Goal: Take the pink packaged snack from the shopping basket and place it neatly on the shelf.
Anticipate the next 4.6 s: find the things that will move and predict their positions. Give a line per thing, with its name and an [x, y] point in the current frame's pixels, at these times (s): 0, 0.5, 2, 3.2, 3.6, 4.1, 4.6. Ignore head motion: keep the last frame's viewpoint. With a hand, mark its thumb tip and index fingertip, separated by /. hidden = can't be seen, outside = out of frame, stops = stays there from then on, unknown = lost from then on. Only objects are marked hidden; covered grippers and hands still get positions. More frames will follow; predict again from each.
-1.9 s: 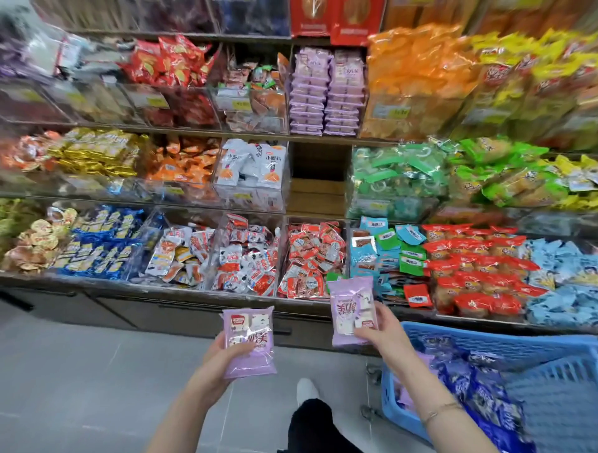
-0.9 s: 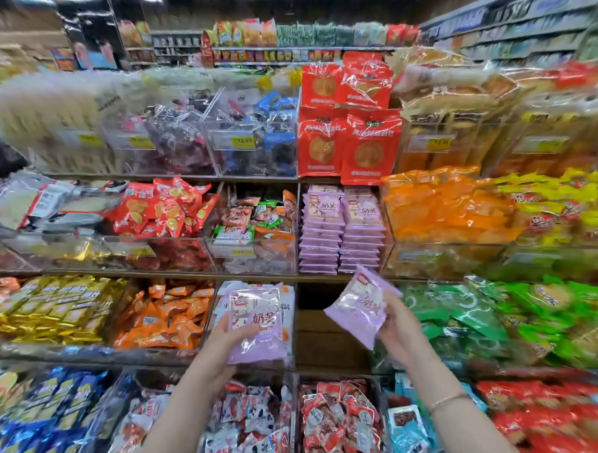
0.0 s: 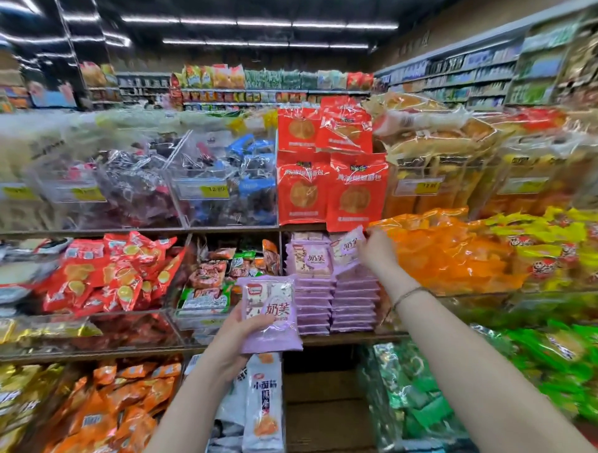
pink snack packet: [270, 313] [281, 312] [275, 295] [308, 241] stops
left hand: [280, 326]/[263, 294] [291, 322]/[279, 298] [261, 290]/[271, 281] [320, 286]/[316, 239] [322, 292]/[315, 241] [315, 290]/[308, 282] outside
right hand: [361, 242]/[363, 236] [335, 260]/[334, 251] [310, 264]/[307, 248] [359, 271]/[344, 233] [352, 276]/[344, 231] [353, 286]/[353, 259] outside

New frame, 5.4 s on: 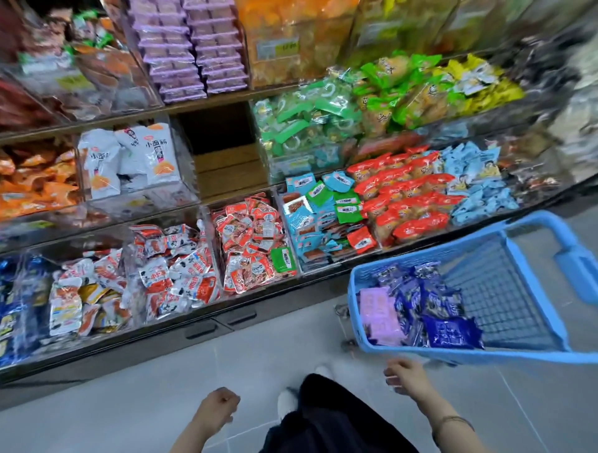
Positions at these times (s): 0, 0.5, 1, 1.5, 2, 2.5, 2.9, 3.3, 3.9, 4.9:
bunch of pink snack packets: [377, 310] [377, 310] [377, 310] [375, 306] [394, 292] [402, 295] [405, 291] [398, 295] [356, 289] [352, 321]
pink snack packet: [386, 333] [386, 333] [386, 333] [386, 333] [386, 333] [386, 333] [386, 333] [386, 333] [386, 333] [380, 299]
left hand: [235, 400]/[236, 406] [314, 393]/[316, 401] [381, 320]/[377, 324] [369, 312]/[362, 306] [379, 271]/[397, 281] [391, 281]/[394, 282] [389, 261]/[408, 274] [409, 291]/[395, 285] [370, 284]/[357, 283] [353, 313]/[347, 317]
right hand: [391, 372]/[386, 371] [448, 338]/[443, 341] [433, 315]/[430, 320] [375, 305]/[377, 306] [413, 301]/[400, 286] [406, 290]/[407, 252] [421, 266]/[414, 268] [409, 283]/[396, 256] [376, 285]/[371, 290] [378, 310]/[385, 305]

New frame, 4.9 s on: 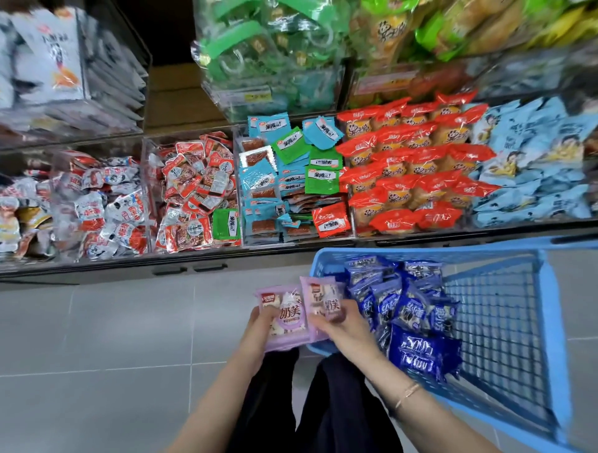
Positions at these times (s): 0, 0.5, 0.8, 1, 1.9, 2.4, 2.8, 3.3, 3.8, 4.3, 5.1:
bunch of pink snack packets: [283, 317] [298, 309] [271, 317] [246, 328] [223, 369] [58, 389] outside outside outside outside outside
pink snack packet: [323, 302] [329, 304] [331, 304] [330, 302] [349, 311] [277, 287] [158, 270] [59, 64] outside outside hidden
left hand: [280, 311]/[280, 310] [310, 298]/[298, 297] [278, 312]/[273, 306] [249, 327]/[251, 322] [237, 347]/[242, 336] [129, 351]/[140, 332] [2, 303]/[32, 291] outside outside outside outside
right hand: [310, 317]/[327, 310] [304, 311]/[310, 296] [341, 308]/[340, 317] [333, 309]/[341, 318] [361, 314]/[358, 321] [301, 296]/[296, 306] [204, 272]/[199, 287] [140, 103]/[128, 105] outside outside outside

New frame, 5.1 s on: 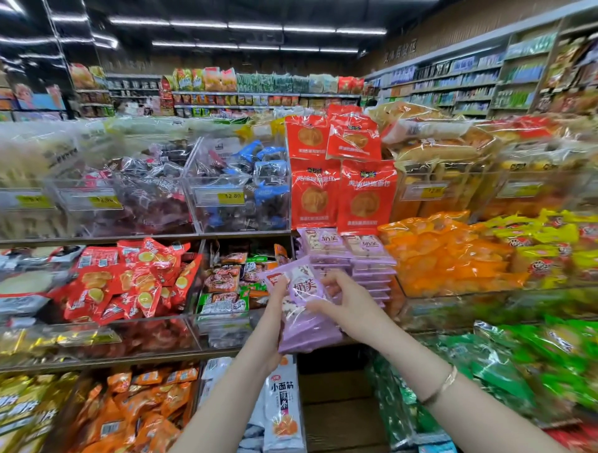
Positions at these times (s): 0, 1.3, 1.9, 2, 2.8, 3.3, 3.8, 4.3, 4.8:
bunch of pink snack packets: [301, 313] [302, 298] [311, 297] [303, 291] [310, 289] [313, 242] [318, 235] stops
pink snack packet: [299, 283] [361, 237] [368, 234] [368, 234] hidden hidden hidden hidden hidden
pink snack packet: hidden hidden [315, 268] [336, 245] [360, 235] [368, 230] stops
left hand: [284, 272]/[295, 280] [296, 288]/[311, 289] [294, 269]/[315, 275] [289, 278]/[306, 283] [300, 288]/[306, 286] [303, 276]/[301, 280] [297, 306]/[280, 308] stops
right hand: [304, 301]/[317, 283] [341, 258]/[349, 233] [341, 276]/[326, 260] [357, 257]/[344, 240] [365, 256]/[356, 226] [342, 246]/[323, 230] [325, 258]/[314, 238] [319, 263]/[312, 224] [357, 264]/[359, 220]

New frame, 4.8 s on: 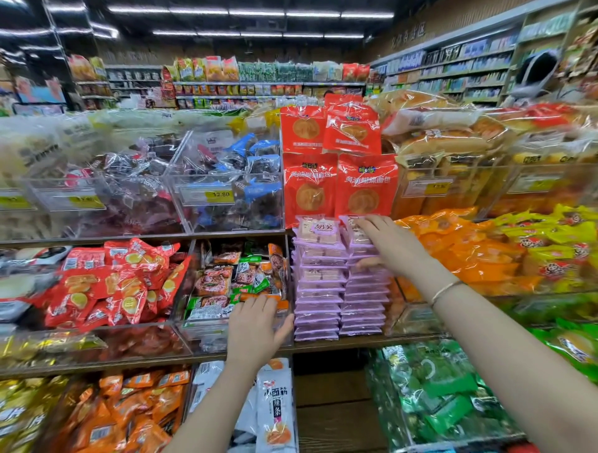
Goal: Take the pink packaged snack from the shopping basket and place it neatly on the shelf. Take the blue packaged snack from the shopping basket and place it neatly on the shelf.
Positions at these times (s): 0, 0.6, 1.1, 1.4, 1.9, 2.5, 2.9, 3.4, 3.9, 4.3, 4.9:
left hand: [289, 313]/[272, 317] [312, 368]/[311, 369] outside outside outside outside outside outside outside outside outside
right hand: [354, 267]/[357, 219] [379, 341]/[373, 318] outside outside outside outside outside outside outside outside outside

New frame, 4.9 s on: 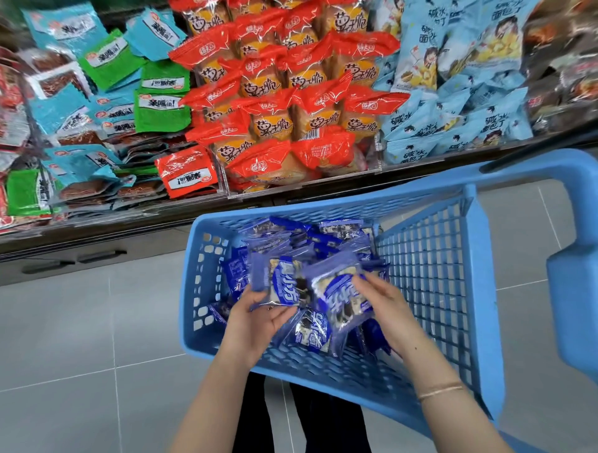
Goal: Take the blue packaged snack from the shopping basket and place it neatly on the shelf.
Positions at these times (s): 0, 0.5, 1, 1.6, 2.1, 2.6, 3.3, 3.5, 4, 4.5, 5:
blue snack packet: [280, 279] [294, 298] [298, 334] [242, 309] [104, 393] outside outside outside outside outside outside
blue snack packet: [340, 292] [304, 292] [311, 311] [233, 291] [116, 344] outside outside outside outside outside outside
blue snack packet: [313, 331] [313, 331] [315, 330] [316, 329] [336, 341] [35, 385] outside outside outside outside outside
left hand: [272, 294]/[273, 275] [294, 295]/[293, 283] [305, 317]/[287, 294] [234, 309]/[236, 295] [103, 379]/[110, 366] outside outside outside outside outside outside
right hand: [347, 278]/[345, 264] [320, 274]/[324, 255] [310, 287]/[316, 259] [321, 345]/[336, 338] [358, 347]/[369, 337] [192, 329]/[159, 373] outside outside outside outside outside

